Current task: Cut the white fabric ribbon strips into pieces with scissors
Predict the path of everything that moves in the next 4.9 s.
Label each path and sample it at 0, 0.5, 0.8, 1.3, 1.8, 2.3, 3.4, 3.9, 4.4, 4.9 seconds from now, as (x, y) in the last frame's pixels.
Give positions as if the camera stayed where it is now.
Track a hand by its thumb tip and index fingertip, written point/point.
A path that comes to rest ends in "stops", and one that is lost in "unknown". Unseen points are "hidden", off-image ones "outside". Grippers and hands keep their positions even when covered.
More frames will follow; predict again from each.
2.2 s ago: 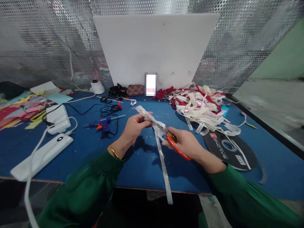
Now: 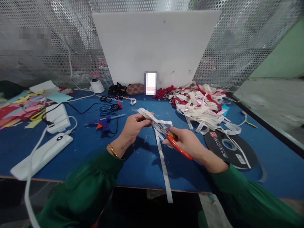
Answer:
left hand: (154, 121)/(154, 115) (149, 115)/(149, 113) (150, 116)/(149, 114) (150, 118)/(149, 116) (152, 119)/(152, 113) (154, 122)/(154, 115) (150, 117)/(150, 112) stops

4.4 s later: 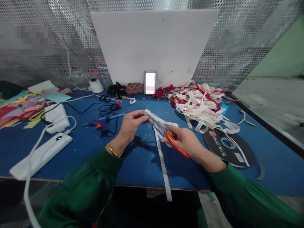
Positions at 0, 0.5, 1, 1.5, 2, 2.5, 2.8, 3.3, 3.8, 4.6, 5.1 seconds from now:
scissors with red and yellow handles: (169, 136) (169, 135) (169, 136) (169, 137) (169, 136) (169, 138) (172, 139) (171, 139) (170, 139) (178, 127) (185, 134)
left hand: (151, 117)/(149, 113) (150, 116)/(149, 113) (151, 118)/(150, 111) (152, 121)/(153, 111) (152, 122)/(152, 111) (153, 123)/(153, 112) (153, 123)/(155, 119) (152, 124)/(153, 123) (154, 127)/(154, 127) (154, 118)/(153, 119) (150, 117)/(149, 118)
right hand: (161, 138)/(171, 139) (161, 139)/(167, 136) (161, 140)/(171, 139) (161, 140)/(171, 139) (160, 141)/(172, 140) (160, 142)/(168, 140) (165, 136)/(164, 142) (166, 135)/(164, 143) (165, 137)/(170, 147) (180, 126)/(183, 123) (147, 124)/(152, 120)

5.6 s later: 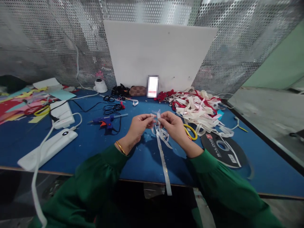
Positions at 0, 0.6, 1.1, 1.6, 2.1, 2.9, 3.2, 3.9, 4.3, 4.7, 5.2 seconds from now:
scissors with red and yellow handles: (188, 130) (188, 130) (188, 130) (188, 130) (188, 130) (188, 130) (188, 130) (176, 117) (167, 127) (165, 129) (164, 130)
small white ribbon piece: hidden hidden hidden hidden hidden hidden (158, 119) (150, 113) (145, 110) (149, 112) (148, 112)
left hand: (155, 117)/(156, 117) (158, 120)/(158, 118) (157, 120)/(159, 119) (158, 120)/(159, 120) (160, 122)/(162, 122) (163, 120)/(161, 127) (159, 119)/(159, 125) (151, 113)/(152, 117) (146, 109)/(147, 113) (148, 115)/(149, 117) (147, 113)/(149, 117)
right hand: (159, 119)/(161, 121) (156, 119)/(159, 124) (157, 120)/(160, 126) (157, 121)/(161, 126) (160, 119)/(159, 121) (161, 117)/(162, 120) (161, 117)/(161, 118) (173, 122)/(173, 111) (162, 133)/(162, 124) (158, 133)/(160, 127) (157, 134)/(162, 132)

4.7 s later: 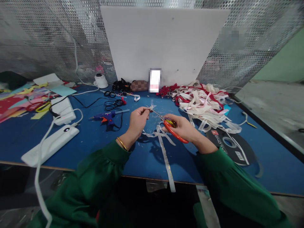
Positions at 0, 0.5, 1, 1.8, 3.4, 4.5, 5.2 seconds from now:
scissors with red and yellow handles: (169, 125) (168, 126) (168, 126) (169, 126) (176, 123) (175, 121) (179, 121)
small white ribbon piece: (151, 108) (150, 107) (151, 107) (150, 109) (150, 124) hidden hidden
left hand: (150, 110)/(151, 112) (149, 108)/(151, 112) (151, 110)/(153, 113) (152, 110)/(153, 114) (148, 112)/(148, 111) (124, 101)/(126, 101) (158, 121)/(159, 112)
right hand: (161, 129)/(162, 123) (160, 130)/(165, 128) stops

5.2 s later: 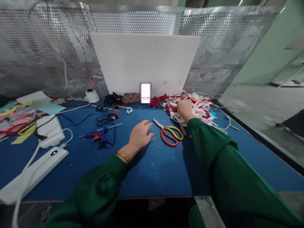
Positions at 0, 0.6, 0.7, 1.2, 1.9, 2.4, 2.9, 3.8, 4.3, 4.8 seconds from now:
white printed ribbon strip: (180, 109) (178, 97) (179, 95) (195, 78) (181, 93) (143, 128) (140, 127) (155, 131) (150, 123) (154, 136)
red ribbon strip: hidden (184, 92) (185, 92) (192, 92) (191, 95) (155, 140) (151, 155) (197, 117) stops
left hand: (152, 134)/(152, 125) (150, 129)/(150, 130) (150, 129)/(150, 130) (150, 130)/(151, 131) (150, 127)/(151, 128) (146, 116)/(143, 123) (141, 111)/(139, 121) (153, 123)/(150, 127) (145, 123)/(142, 127) (148, 122)/(150, 133)
right hand: (180, 107)/(178, 107) (189, 77)/(186, 77) (191, 78)/(188, 78) (201, 73)/(200, 72) (188, 78)/(186, 79) (145, 120)/(149, 119) (145, 137)/(144, 132) (178, 112)/(181, 108) (169, 122)/(173, 125) (173, 117)/(169, 118)

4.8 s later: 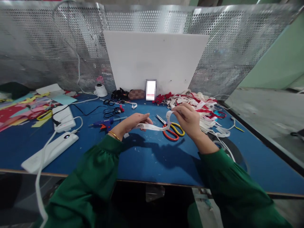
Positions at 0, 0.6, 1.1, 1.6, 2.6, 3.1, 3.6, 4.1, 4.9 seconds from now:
white printed ribbon strip: (156, 128) (161, 128) (160, 122) (156, 124) (154, 129) (154, 132) (153, 130) (152, 131) (154, 124)
left hand: (151, 114)/(152, 125) (168, 125)/(166, 129) (165, 122)/(160, 128) (161, 117)/(155, 124) (159, 119)/(159, 126) (157, 121)/(157, 129) (159, 120)/(158, 126) (159, 121)/(157, 128) (155, 115)/(155, 120)
right hand: (175, 110)/(171, 112) (173, 112)/(173, 114) (178, 111)/(176, 111) (166, 116)/(163, 114) (159, 121)/(160, 123) (160, 122)/(161, 125) (160, 121)/(160, 124) (159, 122)/(158, 126) (166, 115)/(167, 118)

